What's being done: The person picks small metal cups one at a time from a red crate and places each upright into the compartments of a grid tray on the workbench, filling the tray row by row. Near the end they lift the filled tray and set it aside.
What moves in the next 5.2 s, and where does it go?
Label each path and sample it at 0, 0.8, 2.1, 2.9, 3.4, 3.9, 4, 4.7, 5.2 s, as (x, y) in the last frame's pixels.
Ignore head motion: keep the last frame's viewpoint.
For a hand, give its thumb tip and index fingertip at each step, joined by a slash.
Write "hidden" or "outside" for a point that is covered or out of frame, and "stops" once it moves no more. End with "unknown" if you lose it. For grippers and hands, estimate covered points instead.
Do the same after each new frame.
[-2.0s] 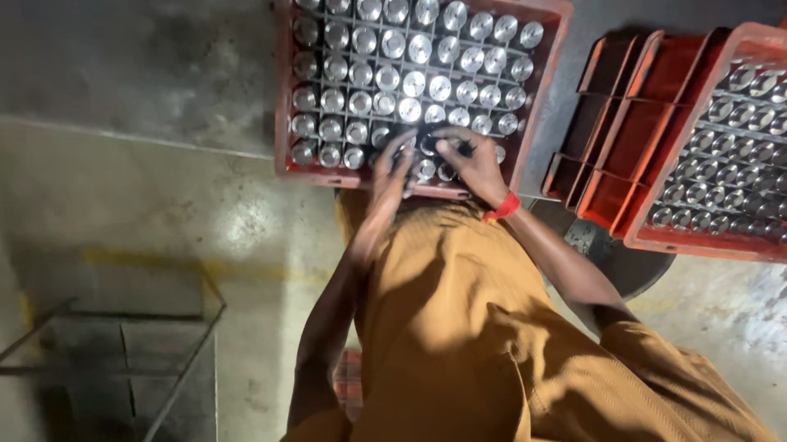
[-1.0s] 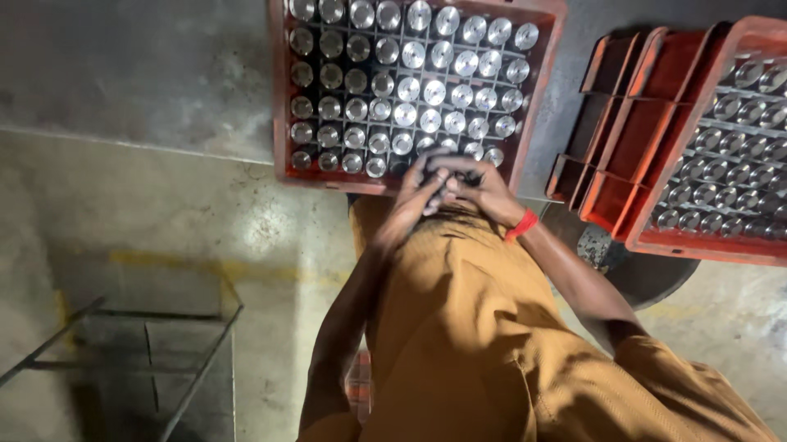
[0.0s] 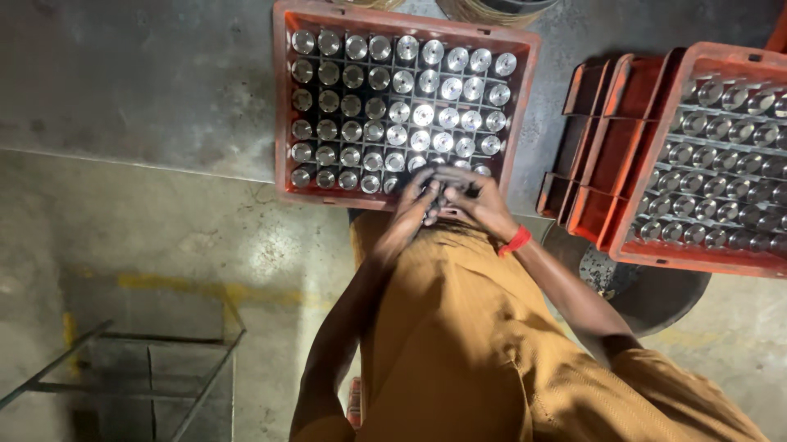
handful of small dark metal discs: (434, 200) (412, 209) (360, 190) (371, 181) (390, 177) (375, 166) (378, 159) (368, 163) (380, 161)
left hand: (435, 183)/(439, 171) (405, 187)/(412, 178) (363, 162)/(377, 169) (369, 151)/(380, 146) (387, 155)/(392, 151) (369, 136)/(388, 137) (380, 139)/(390, 128) (342, 129)/(380, 118) (348, 128)/(389, 112)
right hand: (445, 191)/(443, 174) (477, 176)/(472, 169) (413, 147)/(420, 140) (421, 123)/(426, 122) (411, 148)/(412, 140) (424, 85)/(430, 81) (416, 107)/(417, 101) (433, 57)/(436, 54) (397, 161)/(395, 144)

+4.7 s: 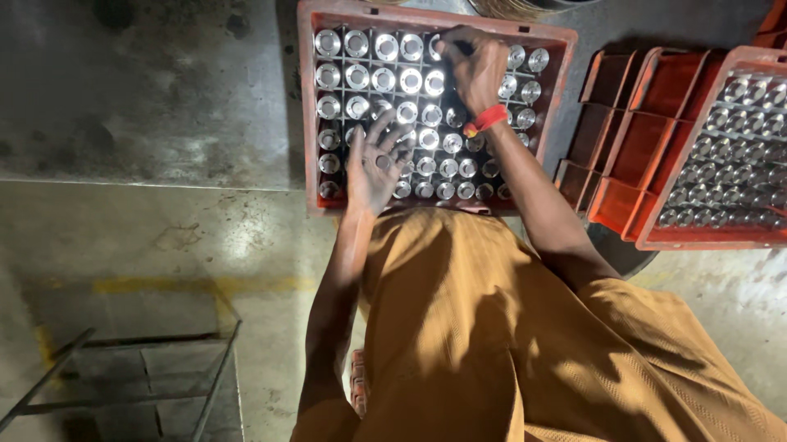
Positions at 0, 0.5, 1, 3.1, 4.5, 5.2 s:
left hand: (356, 128)/(392, 112) (363, 128)/(402, 106) (355, 142)/(391, 123) (371, 149)/(361, 149) (396, 140)/(405, 141) (381, 146)/(397, 150)
right hand: (443, 43)/(446, 39) (415, 158)/(412, 141) (446, 148)/(450, 142) outside (451, 108)/(456, 101) (459, 82)/(465, 75)

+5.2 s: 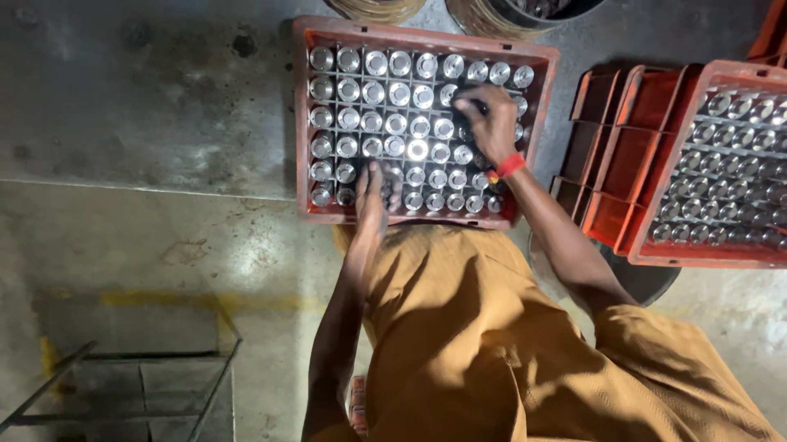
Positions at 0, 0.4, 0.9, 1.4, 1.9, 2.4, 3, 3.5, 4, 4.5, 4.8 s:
handful of small dark metal discs: (386, 188) (398, 187) (387, 196) (399, 188) (404, 193) (431, 195) (407, 190) (403, 191) (410, 185) (395, 192) (401, 190)
left hand: (379, 161)/(395, 166) (397, 170)/(403, 153) (386, 173)/(396, 171) (405, 171)/(409, 156) (407, 168)/(420, 168) (433, 176)/(437, 180) (416, 167)/(424, 159) (399, 165)/(413, 170) (410, 166)/(414, 159) (388, 166)/(407, 168) (402, 169)/(409, 168)
right hand: (455, 102)/(460, 96) (441, 120)/(441, 108) (462, 86)/(468, 78) (450, 117)/(448, 102) (465, 160)/(468, 155) (448, 183)/(446, 163) (463, 127)/(465, 119) (469, 125)/(474, 116) (467, 117)/(469, 110) (478, 85)/(480, 77) (478, 67)/(482, 61)

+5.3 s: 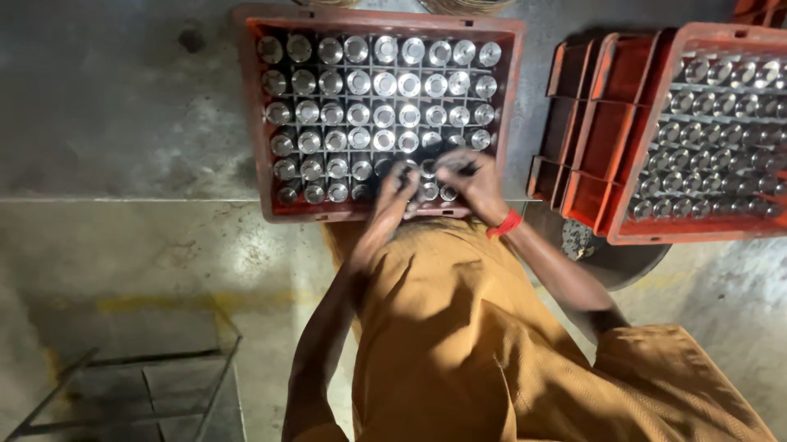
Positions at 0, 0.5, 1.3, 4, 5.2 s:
handful of small dark metal discs: (407, 190) (395, 182) (384, 189) hidden (359, 177)
left hand: (413, 172)/(414, 171) (405, 159)/(416, 159) (383, 158)/(393, 161) (358, 166)/(341, 155) (352, 143)/(369, 143)
right hand: (440, 170)/(442, 159) (453, 144)/(458, 138) (450, 117)/(456, 110) outside (460, 46)/(465, 39)

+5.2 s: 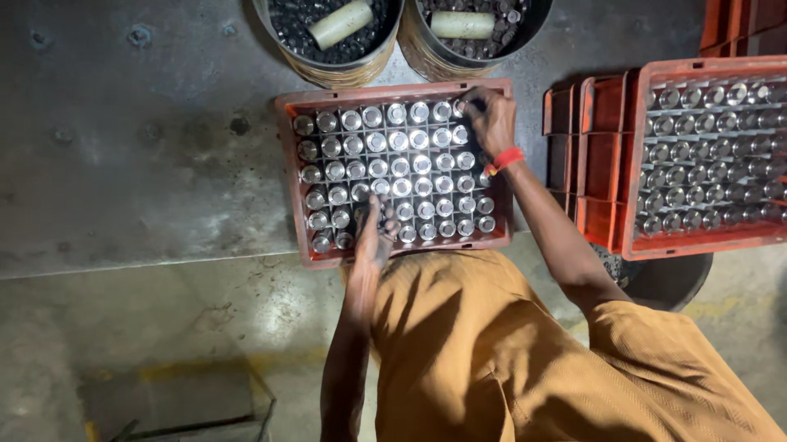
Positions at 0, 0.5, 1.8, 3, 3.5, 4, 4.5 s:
handful of small dark metal discs: (384, 225) (417, 223) (399, 230) (411, 235) (396, 239) (398, 242) (403, 241)
left hand: (375, 195)/(390, 194) (411, 204)/(412, 198) (403, 215)/(413, 210) (417, 216)/(419, 216) (397, 216)/(404, 220) (399, 220)/(414, 214) (400, 221)/(413, 219)
right hand: (461, 105)/(464, 99) (426, 216)/(424, 205) (487, 180)/(489, 172) (453, 212)/(456, 207) (491, 138)/(496, 124) (488, 117)/(490, 114) (468, 171)/(470, 162)

